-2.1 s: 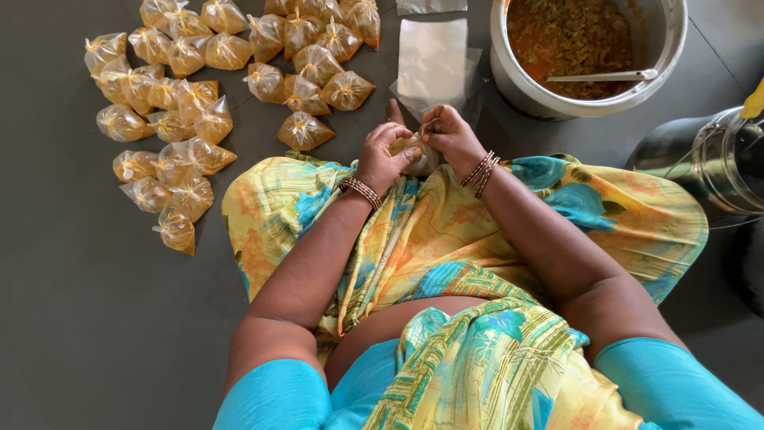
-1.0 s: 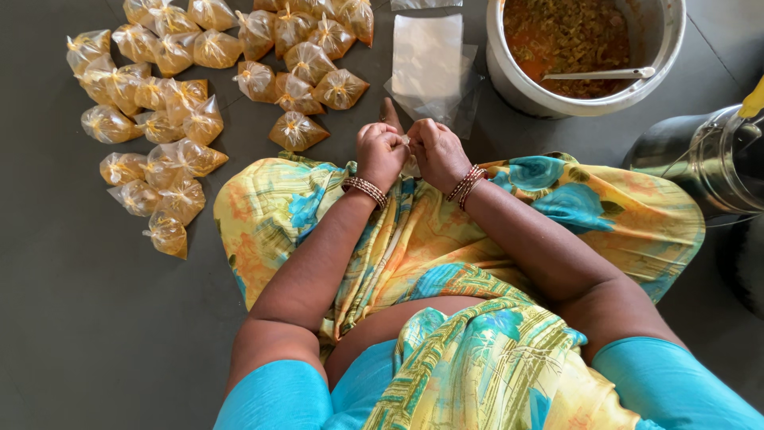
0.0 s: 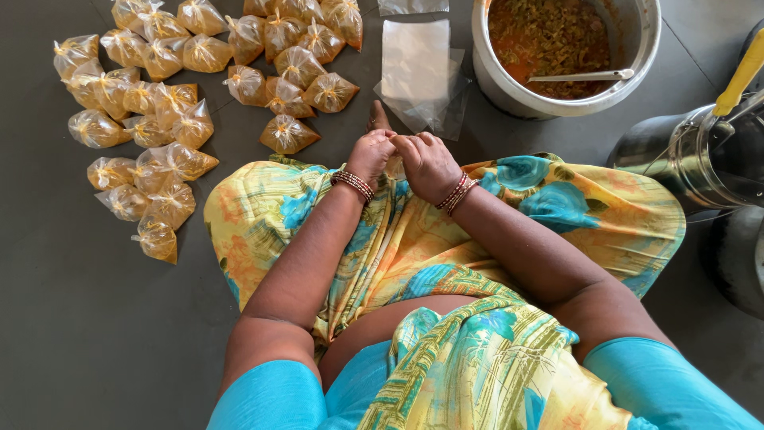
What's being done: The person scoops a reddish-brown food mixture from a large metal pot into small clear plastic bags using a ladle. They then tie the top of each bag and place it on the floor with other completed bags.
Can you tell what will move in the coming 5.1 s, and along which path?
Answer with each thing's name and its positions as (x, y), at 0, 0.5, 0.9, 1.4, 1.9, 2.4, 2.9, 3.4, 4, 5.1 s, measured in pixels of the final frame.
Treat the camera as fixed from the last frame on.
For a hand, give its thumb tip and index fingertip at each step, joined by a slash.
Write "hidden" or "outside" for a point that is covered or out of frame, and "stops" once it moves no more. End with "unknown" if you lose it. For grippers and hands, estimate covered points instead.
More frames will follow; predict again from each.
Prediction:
small plastic bag of curry: (395, 164) (403, 160) (413, 160) (415, 164) (416, 159) (414, 162) (400, 141) (427, 138) (430, 152) (413, 154)
left hand: (398, 139)/(399, 136) (405, 143)/(401, 144) (409, 156)/(407, 148) (409, 151)/(404, 146) (406, 150)/(403, 147) (411, 148)/(411, 141) (401, 136)/(394, 130) (434, 152)/(427, 146) (419, 154)/(420, 152) (424, 130)/(422, 137)
right hand: (405, 155)/(394, 136) (411, 148)/(409, 127) (413, 146)/(421, 121) (418, 151)/(416, 130) (413, 145)/(416, 119) (418, 139)/(413, 129) (407, 145)/(413, 140) (437, 148)/(440, 142) (439, 158)/(449, 162) (436, 165)/(439, 157)

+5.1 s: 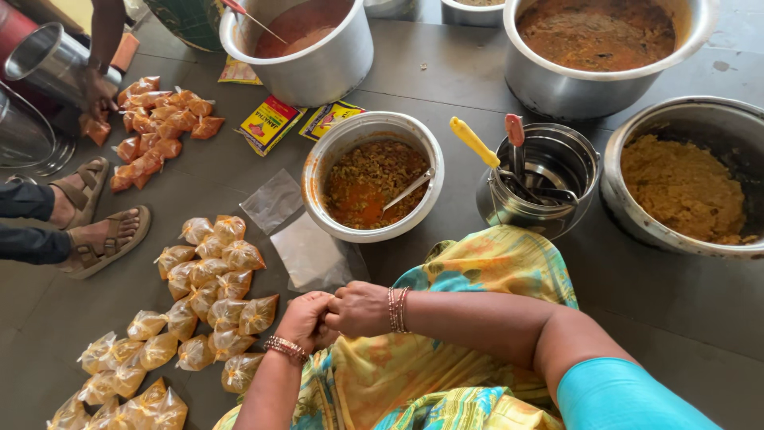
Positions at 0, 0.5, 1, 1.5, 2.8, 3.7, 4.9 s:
small plastic bag of curry: (327, 327) (360, 330) (358, 325) (359, 330) (344, 327) stops
left hand: (332, 297)/(334, 304) (338, 312)/(343, 314) (348, 311)/(343, 310) (350, 329)/(342, 318) (328, 317)/(334, 321) (349, 323)/(352, 321) (345, 316)/(349, 319)
right hand: (342, 328)/(338, 321) (344, 315)/(342, 307) (348, 309)/(349, 303) (353, 317)/(346, 313) (351, 323)/(349, 319) (353, 326)/(358, 321) (351, 322)/(349, 317)

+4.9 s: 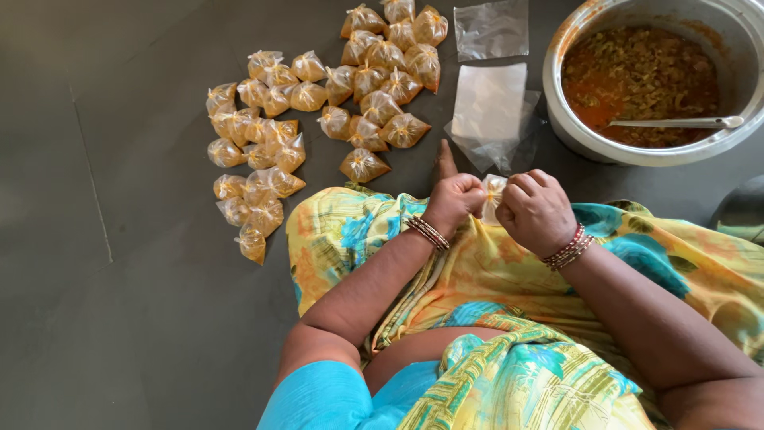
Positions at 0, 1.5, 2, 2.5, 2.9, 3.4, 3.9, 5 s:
small plastic bag of curry: (492, 201) (342, 109) stops
clear plastic bag: (492, 148) (492, 148) (500, 149) (494, 176) (497, 177) (500, 176) (518, 148) (497, 149)
left hand: (485, 193)/(485, 197) (475, 157)/(472, 149) (504, 177)/(506, 173) (467, 158)/(474, 158) (495, 161)/(496, 148) (485, 163)/(487, 154) (492, 196)/(494, 176) (472, 155)/(467, 154)
right hand: (502, 203)/(506, 197) (517, 215)/(524, 210) (515, 215)/(521, 211) (535, 170)/(548, 131) (514, 185)/(519, 175) (518, 177)/(529, 174) (552, 154)/(555, 131) (540, 164)/(556, 135)

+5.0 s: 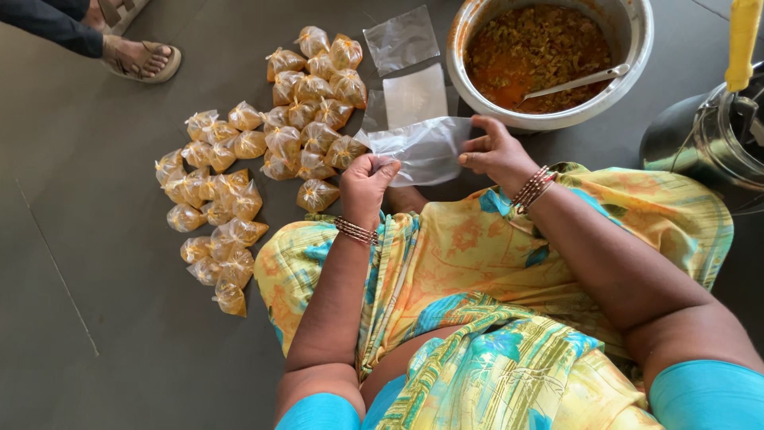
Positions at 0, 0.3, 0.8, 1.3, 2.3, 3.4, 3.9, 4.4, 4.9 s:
clear plastic bag: (418, 150) (392, 168) (425, 167) (419, 150) (428, 158) (434, 133) (428, 171) (443, 169) (424, 166)
steel ladle: (572, 84) (572, 84) (572, 84) (572, 84) (572, 84) (572, 84) (572, 84) (572, 84) (546, 90)
left hand: (396, 162)/(393, 162) (423, 183)/(407, 173) (410, 164)/(408, 158) (389, 151)/(391, 151) (410, 165)/(413, 160) (434, 167)/(440, 146) (412, 210)/(414, 170) (422, 185)/(426, 140) (404, 175)/(408, 142)
right hand: (463, 154)/(471, 123) (436, 186)/(432, 150) (447, 173)/(448, 164) (442, 161)/(441, 138) (454, 154)/(454, 135) (476, 142)/(479, 124) (474, 186)/(461, 157) (464, 181)/(447, 154) (572, 91)/(571, 86)

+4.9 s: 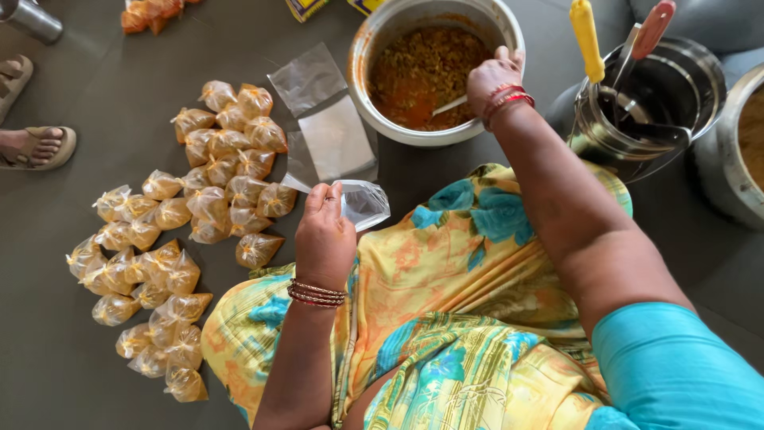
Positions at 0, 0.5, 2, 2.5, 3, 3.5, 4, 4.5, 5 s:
clear plastic bag: (356, 203) (372, 191) (371, 79) (388, 58) (349, 86) (352, 88) (373, 75) (358, 109) (326, 182)
steel ladle: (460, 102) (465, 93) (454, 44) (455, 46) (422, 105) (430, 92) (444, 40) (449, 75) (457, 78)
left hand: (339, 215)/(336, 182) (355, 202)/(355, 167) (367, 63)/(368, 43) (380, 49)/(380, 11) (338, 78)/(334, 42) (337, 79)/(332, 43) (371, 68)/(364, 35) (348, 105)/(333, 64) (313, 183)/(302, 150)
right hand: (483, 98)/(481, 93) (473, 87)/(474, 89) (488, 64)/(482, 54) (476, 55)/(474, 55) (429, 100)/(431, 106) (464, 91)/(462, 92) (483, 59)/(479, 57) (469, 87)/(472, 84) (344, 173)/(346, 170)

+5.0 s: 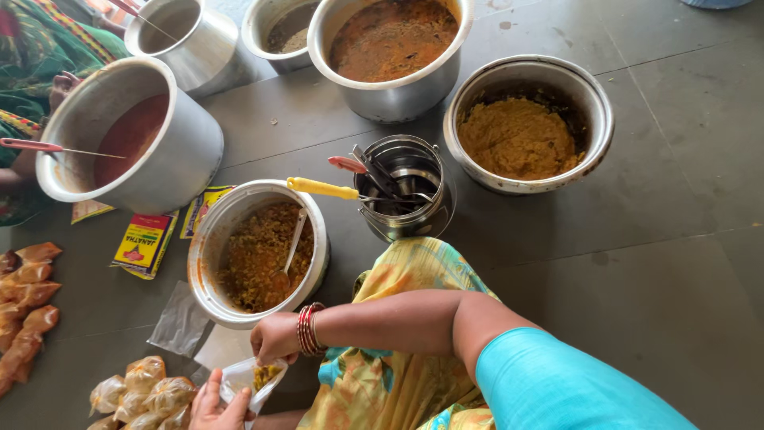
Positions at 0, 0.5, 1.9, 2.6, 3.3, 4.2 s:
clear plastic bag: (253, 382) (262, 398) (271, 387) (280, 385) (284, 373) (278, 363)
left hand: (247, 389)/(221, 369) (257, 400)/(244, 388) unknown
right hand: (256, 367)/(260, 361) (276, 380)/(266, 365) (286, 377)/(275, 371) (283, 365)/(276, 354) (298, 344)/(291, 339) (301, 340)/(283, 340)

